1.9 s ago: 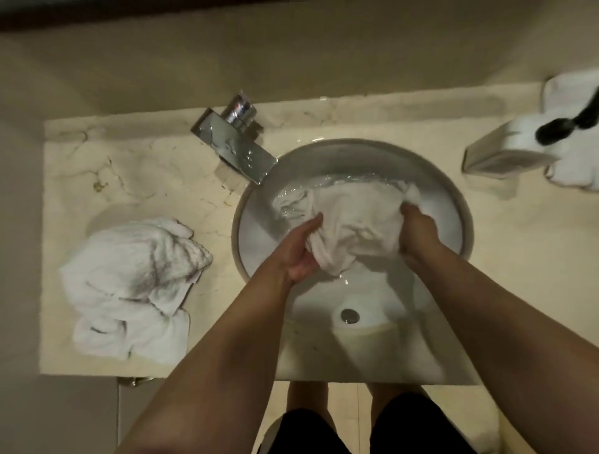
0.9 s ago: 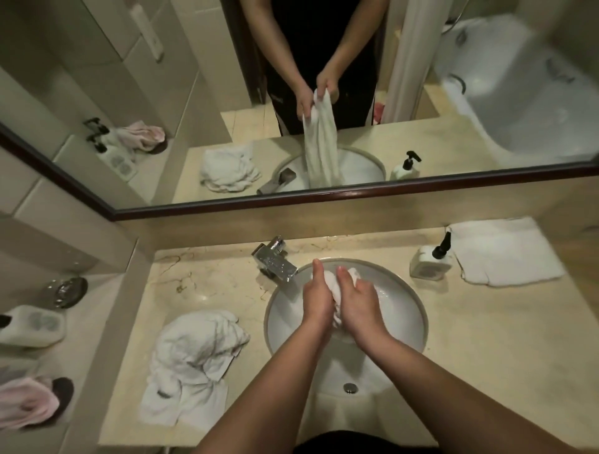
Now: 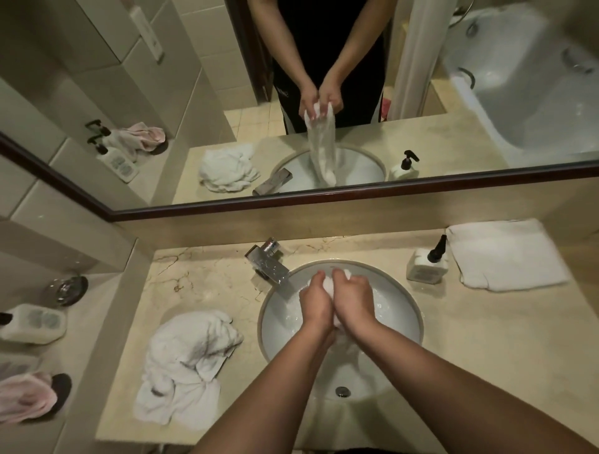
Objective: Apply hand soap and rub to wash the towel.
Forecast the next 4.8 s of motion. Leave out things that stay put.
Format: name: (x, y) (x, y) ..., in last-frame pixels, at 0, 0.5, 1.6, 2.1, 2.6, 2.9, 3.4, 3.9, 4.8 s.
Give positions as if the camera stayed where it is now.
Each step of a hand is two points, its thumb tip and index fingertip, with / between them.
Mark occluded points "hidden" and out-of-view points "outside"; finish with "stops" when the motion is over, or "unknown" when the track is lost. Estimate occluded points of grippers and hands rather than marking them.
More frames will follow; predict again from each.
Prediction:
wet white towel with black flower logo: (332, 295) (341, 312) (365, 353) (351, 320) (324, 331) (319, 340) (326, 311) (314, 341) (323, 312)
left hand: (325, 273)/(333, 284) (326, 283)/(338, 289) (339, 286)/(348, 297) (337, 282)/(349, 289) (320, 280)/(327, 291) (313, 278)/(318, 288) (320, 276)/(327, 284) (317, 270)/(317, 282) (316, 273)/(327, 281)
right hand: (336, 271)/(332, 292) (334, 276)/(331, 294) (340, 287)/(342, 308) (348, 266)/(345, 284) (318, 280)/(315, 298) (310, 275)/(307, 294) (330, 259)/(325, 278) (307, 267)/(307, 290) (322, 257)/(320, 279)

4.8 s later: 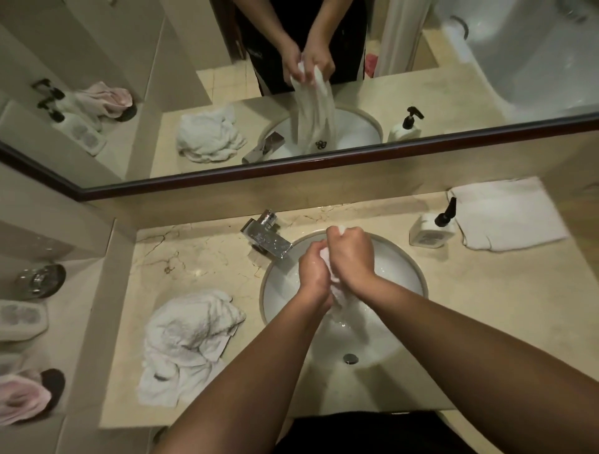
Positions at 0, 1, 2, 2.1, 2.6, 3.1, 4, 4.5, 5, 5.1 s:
wet white towel with black flower logo: (335, 286) (350, 297) (341, 291) (343, 294) (346, 295) (346, 276) (335, 275) (356, 295) (365, 289) (370, 290)
left hand: (324, 245)/(337, 252) (328, 279)/(321, 291) (320, 291)/(322, 293) (314, 290)/(318, 291) (314, 278)/(329, 285) (298, 241)/(305, 251) (332, 247)/(342, 259) (336, 240)/(348, 252) (352, 247)/(362, 260) (358, 246)/(369, 257)
right hand: (331, 228)/(331, 251) (373, 268)/(377, 277) (361, 279)/(365, 288) (358, 278)/(363, 290) (365, 275)/(359, 288) (381, 224)/(383, 246) (339, 242)/(337, 267) (345, 227)/(342, 261) (360, 234)/(361, 266) (368, 231)/(365, 260)

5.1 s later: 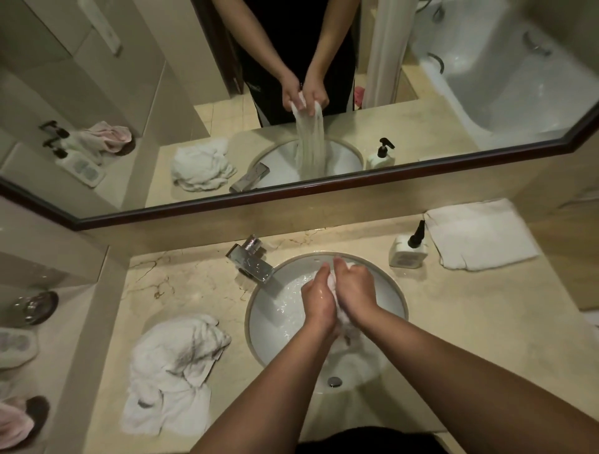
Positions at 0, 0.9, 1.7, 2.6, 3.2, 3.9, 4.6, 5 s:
wet white towel with black flower logo: (341, 311) (344, 305) (345, 302) (345, 323) (323, 320) (324, 305) (327, 310) (326, 326)
left hand: (329, 269)/(340, 279) (335, 273)/(347, 290) (329, 262)/(341, 269) (330, 267)/(339, 278) (316, 281)/(328, 293) (299, 298)/(298, 305) (303, 307)/(312, 314) (302, 305)/(313, 315)
right hand: (338, 254)/(335, 282) (342, 270)/(339, 297) (341, 247)/(337, 271) (330, 257)/(333, 287) (320, 270)/(321, 297) (352, 286)/(351, 292) (344, 295)/(348, 310) (345, 299)/(345, 308)

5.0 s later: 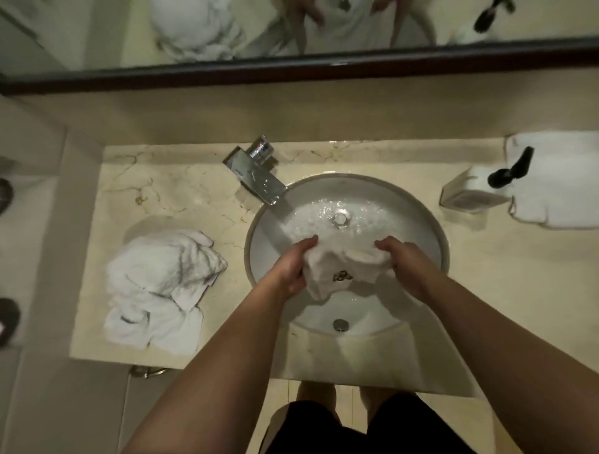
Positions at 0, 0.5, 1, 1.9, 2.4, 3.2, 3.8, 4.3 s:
wet white towel with black flower logo: (344, 268) (372, 249) (373, 268) (334, 212) (364, 240) (336, 212) (350, 245) (350, 246)
left hand: (317, 239)/(329, 251) (325, 201)/(330, 226) (351, 200)/(365, 205) (333, 181)/(349, 201) (348, 188)/(358, 206) (339, 183)/(344, 201) (344, 193)/(347, 211) (343, 189)/(351, 206)
right hand: (376, 240)/(371, 249) (432, 184)/(411, 214) (394, 167)/(382, 217) (346, 186)/(333, 219) (381, 167)/(365, 203) (354, 192)/(342, 228) (371, 198)/(351, 225) (371, 196)/(351, 233)

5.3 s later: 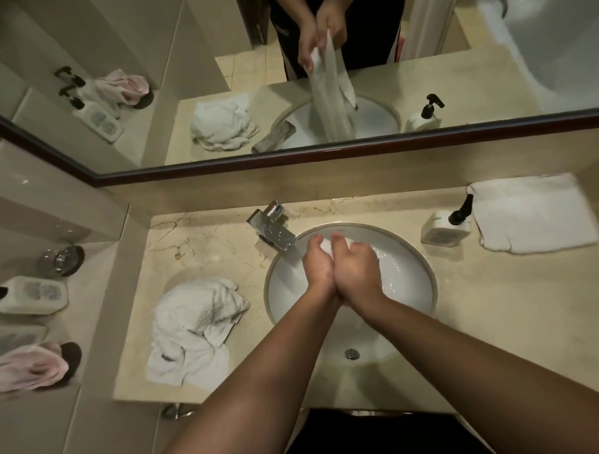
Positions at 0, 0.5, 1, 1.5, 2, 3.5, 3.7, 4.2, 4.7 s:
wet white towel with black flower logo: (328, 249) (344, 280) (343, 275) (341, 283) (344, 289) (377, 303) (377, 303) (383, 312) (364, 296)
left hand: (326, 238)/(338, 253) (321, 266)/(316, 272) (322, 289)/(315, 289) (326, 292)/(323, 297) (303, 269)/(298, 283) (358, 266)/(375, 275) (359, 261)/(375, 270) (348, 257)/(363, 265) (334, 300)/(338, 305)
right hand: (338, 232)/(337, 263) (365, 258)/(369, 264) (360, 293)/(371, 286) (373, 272)/(373, 283) (374, 285)/(384, 281) (370, 248)/(371, 279) (368, 252)/(368, 279) (360, 250)/(361, 274) (398, 275)/(397, 269)

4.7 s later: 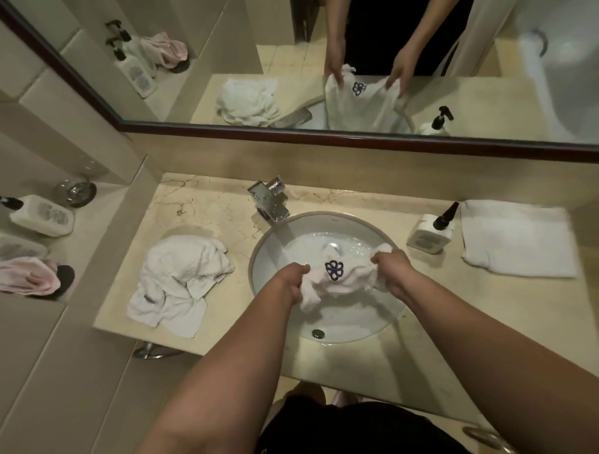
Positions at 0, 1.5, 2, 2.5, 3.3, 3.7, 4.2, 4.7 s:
wet white towel with black flower logo: (339, 276) (336, 264) (344, 273) (332, 265) (346, 264) (325, 275) (324, 277) (318, 289)
left hand: (310, 273)/(312, 280) (316, 225)/(334, 239) (327, 239)/(339, 258) (317, 233)/(332, 244) (334, 233)/(347, 242) (311, 246)/(305, 256) (300, 250)/(291, 250) (304, 249)/(301, 244)
right hand: (373, 263)/(375, 259) (337, 222)/(338, 245) (369, 224)/(359, 245) (335, 229)/(337, 259) (346, 213)/(343, 240) (339, 262)/(339, 264) (337, 269)/(346, 269) (325, 263)/(331, 267)

